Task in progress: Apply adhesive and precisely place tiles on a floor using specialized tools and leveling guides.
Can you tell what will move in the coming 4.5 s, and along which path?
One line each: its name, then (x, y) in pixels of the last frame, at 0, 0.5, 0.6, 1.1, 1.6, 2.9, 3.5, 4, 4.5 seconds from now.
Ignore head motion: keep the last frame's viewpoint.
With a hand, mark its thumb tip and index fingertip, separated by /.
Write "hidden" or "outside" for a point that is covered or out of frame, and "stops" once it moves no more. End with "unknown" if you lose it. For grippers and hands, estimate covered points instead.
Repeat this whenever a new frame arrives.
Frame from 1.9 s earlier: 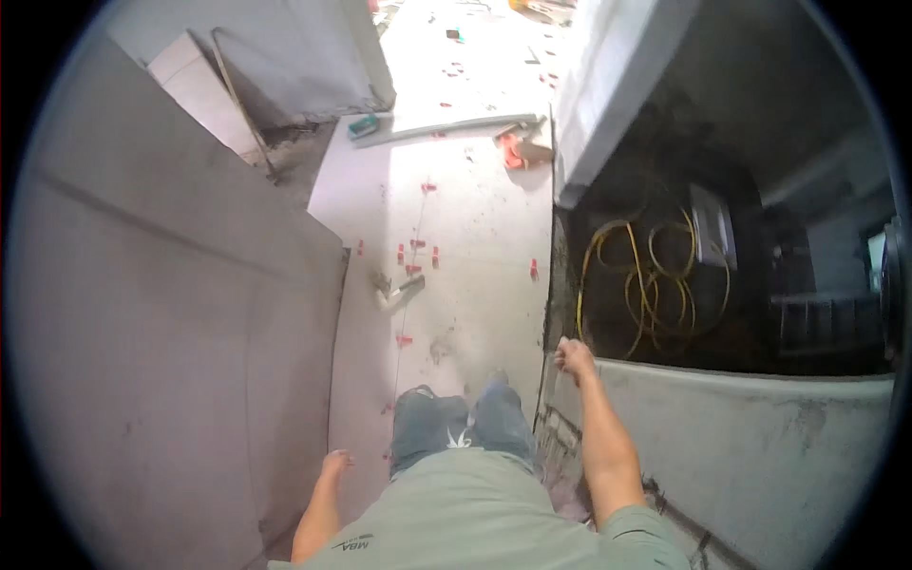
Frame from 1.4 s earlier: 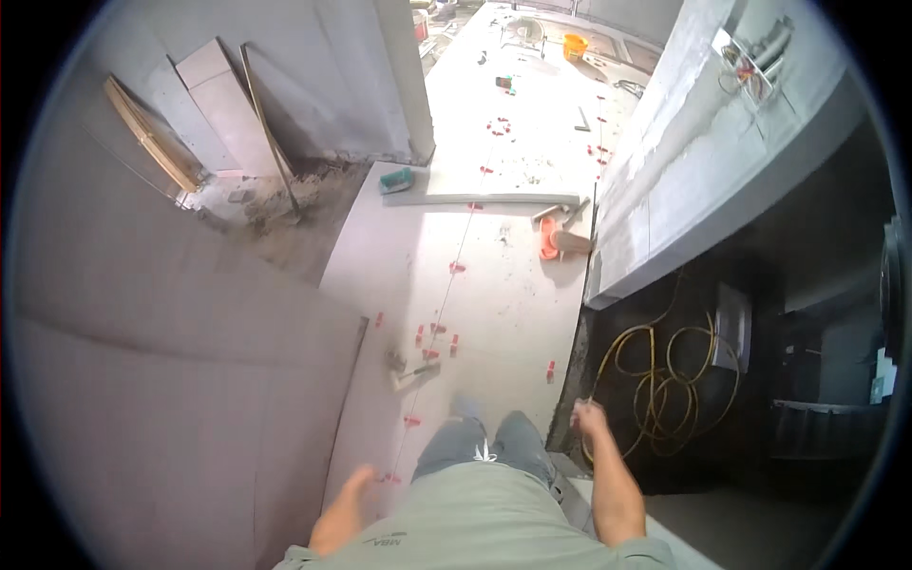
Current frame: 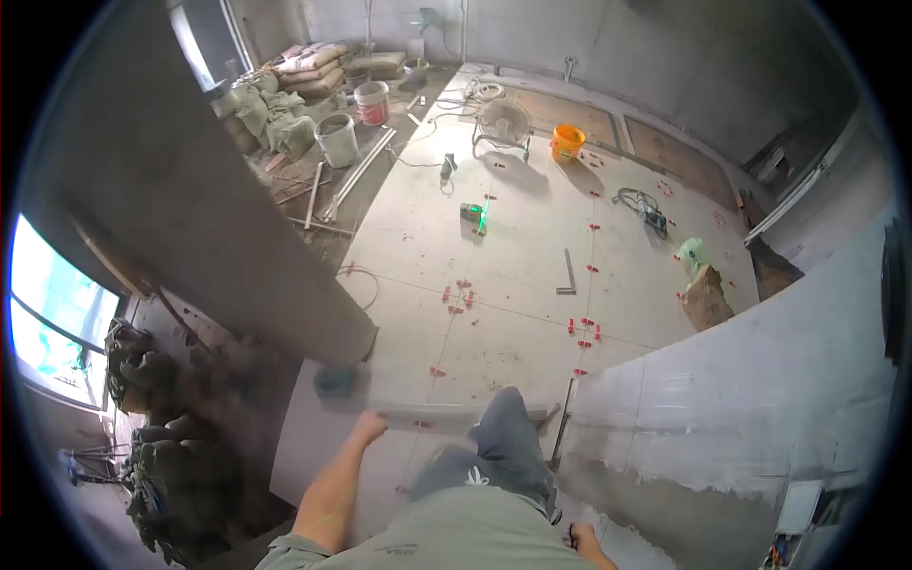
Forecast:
red and black laser level: (472, 214) (472, 214) (472, 214) (472, 214) (472, 214) (484, 216) (515, 220) (539, 196) (550, 380)
left hand: (386, 425)/(388, 417) (469, 332)/(465, 328) (459, 322)/(454, 319) (491, 268)/(485, 272) (489, 211)/(485, 216) (485, 225)/(484, 220) (525, 219)/(517, 232) (553, 192)/(534, 209) (570, 362)/(556, 388)
right hand: (564, 526)/(559, 527) (620, 330)/(616, 334) (639, 278)/(634, 285) (626, 273)/(628, 282) (616, 215)/(617, 221) (528, 223)/(527, 223) (531, 182)/(529, 183) (502, 202)/(505, 227) (501, 329)/(495, 338)

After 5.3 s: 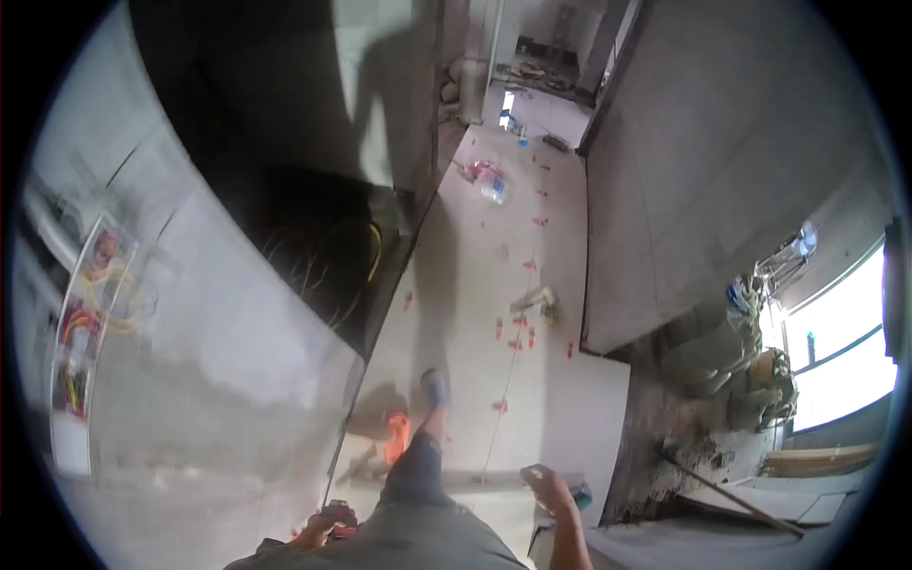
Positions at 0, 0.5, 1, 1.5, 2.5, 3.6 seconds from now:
red and black laser level: (336, 520) (432, 241) (400, 227) (437, 164) (481, 94) (501, 58)
left hand: (347, 516)/(347, 516) (430, 267)/(424, 260) (413, 231)/(398, 238) (434, 173)/(428, 176) (483, 96)/(469, 102) (502, 60)/(495, 63)
right hand: (525, 471)/(527, 471) (571, 407)/(568, 417) (589, 270)/(587, 275) (573, 159)/(573, 164) (581, 79)/(581, 83) (558, 86)/(558, 89)

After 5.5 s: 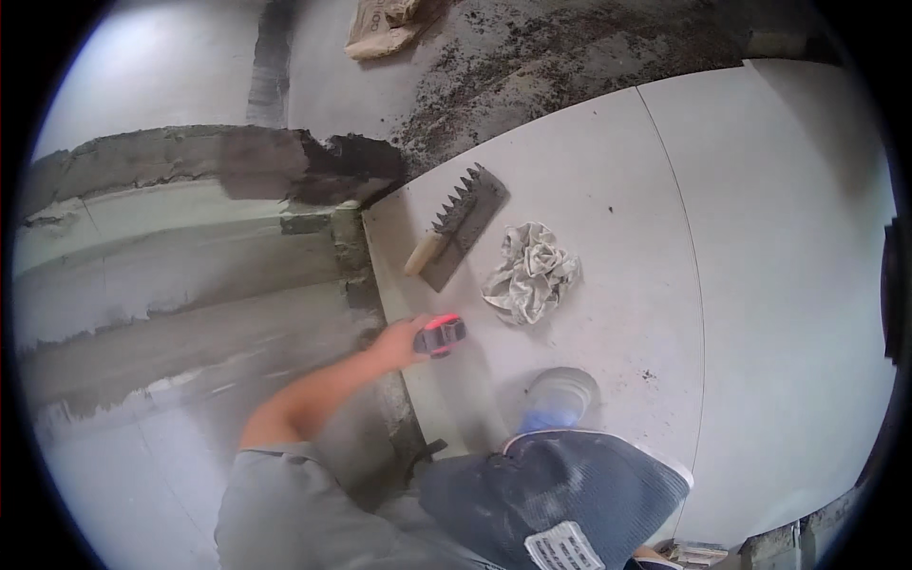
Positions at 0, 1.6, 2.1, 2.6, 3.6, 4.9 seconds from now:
left hand: (426, 359)/(429, 320) (433, 354)/(438, 312) (533, 370)/(531, 331) (587, 334)/(569, 289) unknown

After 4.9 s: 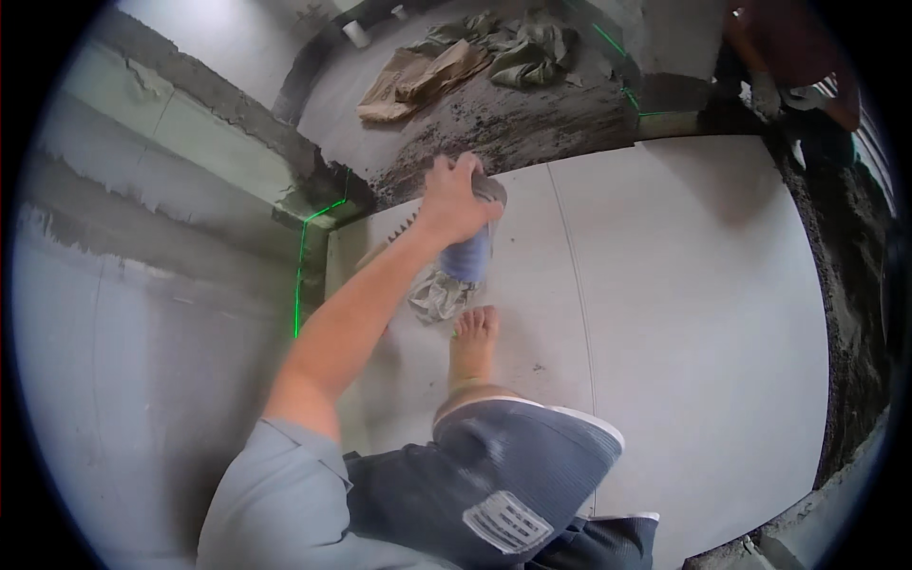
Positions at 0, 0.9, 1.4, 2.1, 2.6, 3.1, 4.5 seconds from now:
ruler gauge with blue cup base: hidden hidden outside (645, 559) (716, 467) (614, 239) (622, 245)
left hand: (494, 202)/(473, 164) (509, 310)/(492, 268) (588, 341)/(623, 307) (579, 396)/(635, 358) (593, 281)/(607, 234) (540, 271)/(533, 229) (534, 284)/(527, 251)
right hand: outside outside outside outside (711, 548)/(725, 536) (653, 243)/(655, 245) (612, 273)/(625, 273)

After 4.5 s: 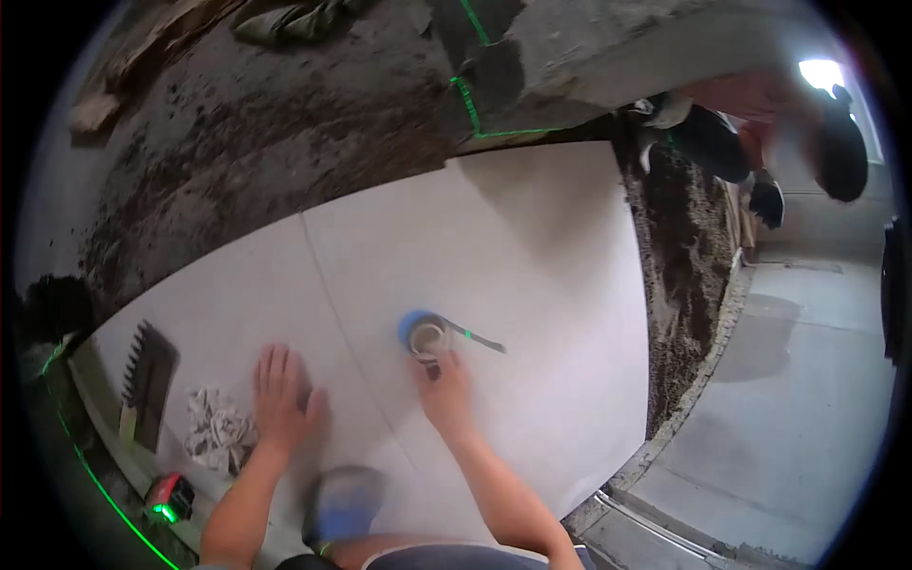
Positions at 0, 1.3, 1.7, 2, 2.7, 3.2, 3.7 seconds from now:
ruler gauge with blue cup base: (426, 335) (582, 207) (598, 186) (612, 167) (611, 163) (593, 174) (460, 245)
left hand: (316, 393)/(292, 356) (543, 280)/(560, 247) (587, 217)/(604, 189) (603, 196)/(618, 171) (603, 196)/(619, 168) (586, 191)/(584, 168) (459, 277)/(454, 242)
right hand: (414, 363)/(427, 351) (539, 355)/(564, 346) (530, 358)/(557, 348) (531, 364)/(560, 349) (531, 363)/(558, 351) (529, 360)/(557, 348) (540, 354)/(565, 344)

